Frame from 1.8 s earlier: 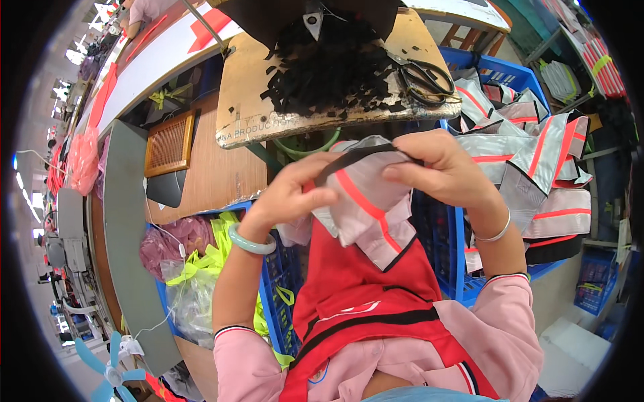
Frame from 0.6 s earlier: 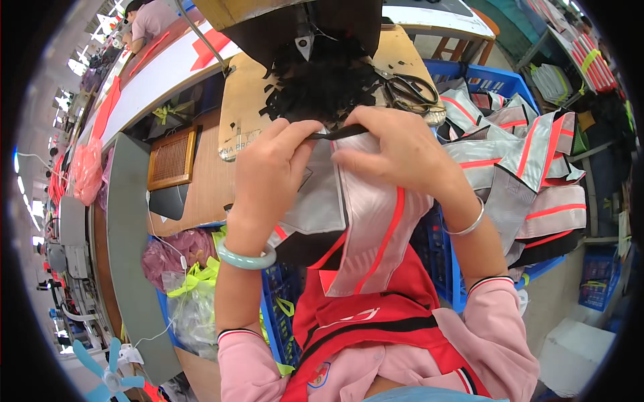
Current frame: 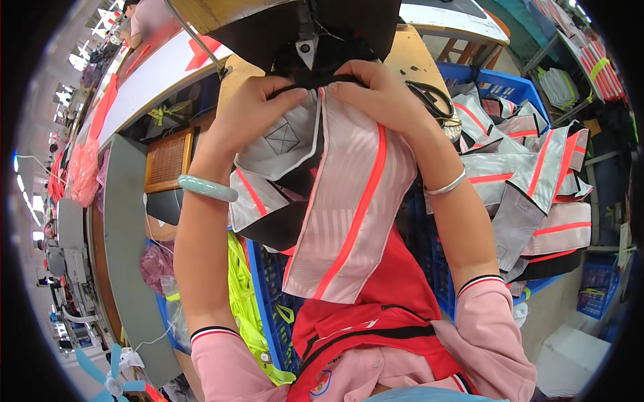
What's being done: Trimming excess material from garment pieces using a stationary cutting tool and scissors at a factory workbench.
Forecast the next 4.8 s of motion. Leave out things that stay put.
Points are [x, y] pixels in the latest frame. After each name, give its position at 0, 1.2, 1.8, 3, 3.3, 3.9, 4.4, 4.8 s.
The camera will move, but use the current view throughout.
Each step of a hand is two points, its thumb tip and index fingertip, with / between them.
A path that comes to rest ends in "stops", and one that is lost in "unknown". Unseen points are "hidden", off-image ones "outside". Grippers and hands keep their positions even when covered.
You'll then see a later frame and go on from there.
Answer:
grey, black and red garment piece: [327, 191] [372, 253] [381, 276] [324, 193] [326, 194] [318, 260] [324, 223] [319, 197]
grey, black and red garment piece: [291, 262] [291, 262] hidden [238, 207] [235, 211] [240, 221] [246, 232] [255, 204]
left hand: [302, 94]/[296, 96] [339, 164]/[339, 156] [354, 242]/[359, 234] [276, 74]/[279, 84] [265, 80]/[268, 87] [230, 193]/[230, 179] [300, 123]/[296, 114] [297, 96]/[296, 94]
right hand: [335, 88]/[337, 83] [359, 205]/[358, 182] [429, 226]/[424, 186] [332, 69]/[335, 73] [347, 64]/[350, 68] [410, 209]/[412, 207] [333, 110]/[331, 107] [326, 84]/[327, 89]

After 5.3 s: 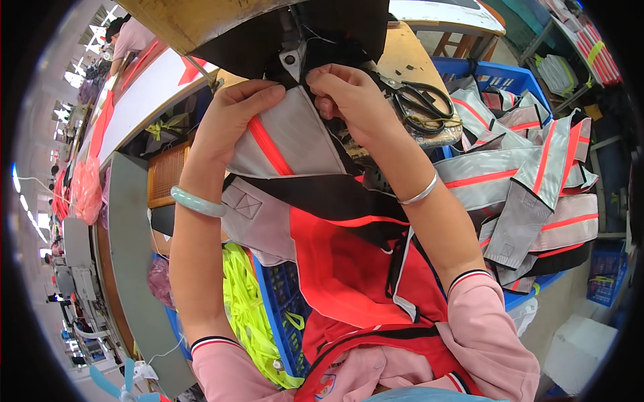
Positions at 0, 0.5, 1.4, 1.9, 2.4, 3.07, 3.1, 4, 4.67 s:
grey, black and red garment piece: [327, 201] [332, 217] [394, 291] [408, 281] [392, 303] [359, 331] [360, 335] [372, 326] [402, 257]
grey, black and red garment piece: [257, 219] [261, 236] [301, 328] [263, 247] [318, 318] [266, 313] [266, 312] [213, 316] [286, 244]
left hand: [278, 91]/[282, 88] [283, 123]/[287, 115] [337, 290]/[336, 275] [339, 270]/[331, 255] [294, 294]/[290, 281] [278, 344]/[281, 314] [281, 346]/[282, 317] [285, 317]/[281, 311] [294, 183]/[289, 182]
right hand: [309, 77]/[309, 84] [330, 112]/[327, 101] [372, 278]/[358, 259] [382, 253]/[378, 237] [346, 298]/[348, 282] [315, 338]/[310, 325] [316, 340]/[310, 327] [332, 322]/[325, 310] [349, 169]/[349, 159]

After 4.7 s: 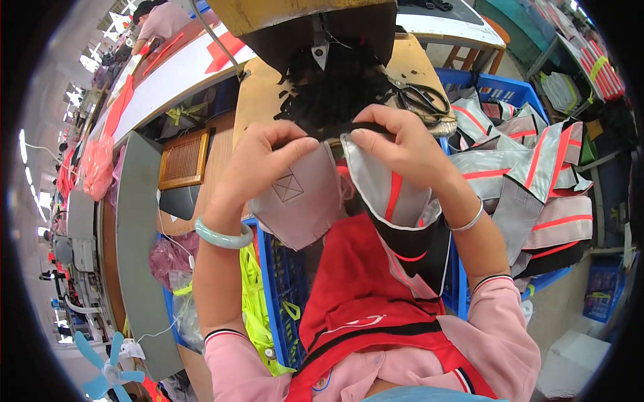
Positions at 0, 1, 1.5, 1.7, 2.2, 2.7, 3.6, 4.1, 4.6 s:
grey, black and red garment piece: [401, 216] [388, 166] [494, 188] [504, 203] [521, 230] stops
grey, black and red garment piece: [300, 201] [291, 160] [295, 203] [295, 230] [330, 214] [318, 173] [318, 160] [320, 180] [353, 215]
left hand: [313, 146]/[308, 149] [294, 73]/[293, 79] [277, 177]/[276, 174] [282, 187]/[281, 184] [322, 158]/[319, 153] [322, 114]/[319, 110] [310, 77]/[309, 76] [325, 122]/[326, 116] [331, 189]/[337, 175]
right hand: [359, 136]/[359, 132] [344, 73]/[345, 73] [625, 188]/[604, 167] unknown

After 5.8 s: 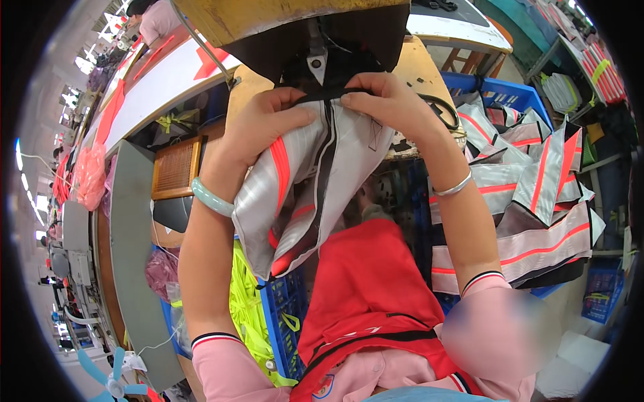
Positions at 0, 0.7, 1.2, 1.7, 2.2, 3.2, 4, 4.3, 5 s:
grey, black and red garment piece: [307, 181] [306, 211] [334, 256] [339, 259] [342, 248] [306, 179] [341, 230] [332, 263] [331, 280]
black-handled scissors: [439, 111] [439, 111] [439, 111] [415, 103] [384, 231] [410, 98] [429, 110] stops
left hand: [311, 113]/[309, 103] [309, 137]/[312, 122] [310, 197]/[313, 182] [310, 209]/[312, 192] [332, 191]/[331, 180] [303, 94]/[299, 88] [304, 225]/[302, 207] [306, 235]/[277, 218] [309, 231]/[325, 214]
right hand: [347, 100]/[346, 103] [363, 136]/[356, 125] [332, 229]/[332, 209] [431, 113]/[438, 111] [389, 256]/[396, 203] [416, 113]/[428, 103] [359, 205]/[345, 185] [372, 249]/[358, 225] [355, 247]/[352, 220]

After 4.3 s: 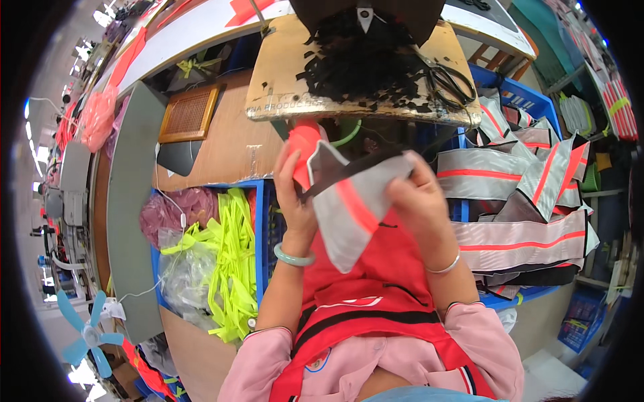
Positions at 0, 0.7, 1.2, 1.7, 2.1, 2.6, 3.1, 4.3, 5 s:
grey, black and red garment piece: [347, 201] [347, 212] [349, 152] [341, 120] [341, 112] [342, 114] [375, 157] [358, 131] [335, 159]
left hand: [321, 176]/[297, 153] [332, 162]/[352, 145] [342, 115]/[339, 118] [340, 68]/[337, 73] [338, 58]/[335, 62] [337, 54]/[332, 57] [376, 124]/[365, 130] [326, 50]/[322, 52] [321, 70]/[323, 64]
right hand: [391, 186]/[381, 160] [378, 178]/[378, 154] [391, 104]/[393, 101] [387, 57]/[384, 61] [385, 48]/[382, 53] [389, 43]/[387, 46] [348, 179]/[337, 162] [374, 47]/[374, 53] [384, 101]/[376, 100]

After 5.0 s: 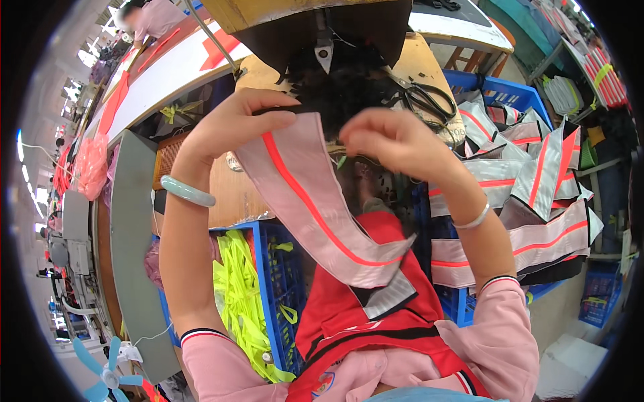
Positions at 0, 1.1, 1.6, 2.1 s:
grey, black and red garment piece: [317, 206] [325, 178] [332, 193] [373, 179]
right hand: [355, 145]/[348, 142] [338, 68]/[336, 76] [359, 149]/[346, 131] [400, 143]/[388, 136]

